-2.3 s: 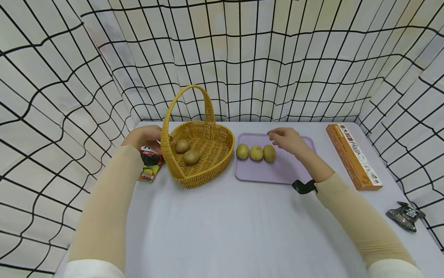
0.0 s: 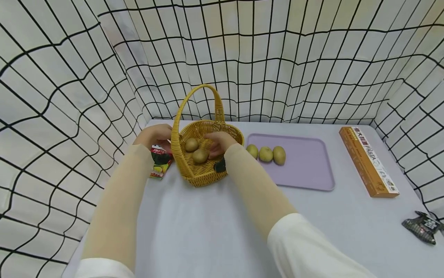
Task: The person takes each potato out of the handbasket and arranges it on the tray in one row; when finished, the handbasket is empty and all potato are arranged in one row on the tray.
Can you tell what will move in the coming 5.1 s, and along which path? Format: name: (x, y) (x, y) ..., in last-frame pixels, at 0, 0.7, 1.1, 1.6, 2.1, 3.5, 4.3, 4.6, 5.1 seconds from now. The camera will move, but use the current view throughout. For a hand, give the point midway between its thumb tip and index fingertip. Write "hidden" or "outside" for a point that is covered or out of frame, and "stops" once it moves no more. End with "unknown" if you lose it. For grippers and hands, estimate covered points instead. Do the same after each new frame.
brown potato: (201, 156) (195, 155) (195, 156) (198, 152) (202, 147) (240, 146) (270, 146) (281, 150) (294, 157)
right hand: (200, 141) (193, 148) (192, 149) (194, 145) (197, 142) (234, 141) (264, 142) (274, 146) (286, 154)

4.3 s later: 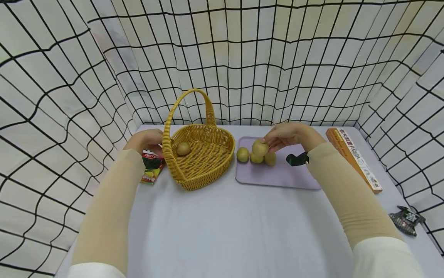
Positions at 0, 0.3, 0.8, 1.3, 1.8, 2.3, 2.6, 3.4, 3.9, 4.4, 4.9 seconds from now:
brown potato: (260, 148) (271, 151) (283, 158) stops
right hand: (254, 144) (264, 147) (276, 155) (275, 154) (274, 150) (276, 139) (264, 129) (204, 128) (184, 130) (172, 136) (166, 142)

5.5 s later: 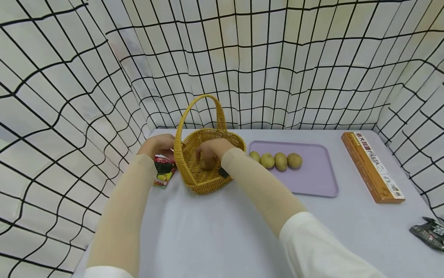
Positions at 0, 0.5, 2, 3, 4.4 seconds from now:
brown potato: (207, 163) (210, 165) (217, 159) (238, 142) (309, 158)
right hand: (194, 164) (201, 166) (206, 156) (228, 139) (296, 153)

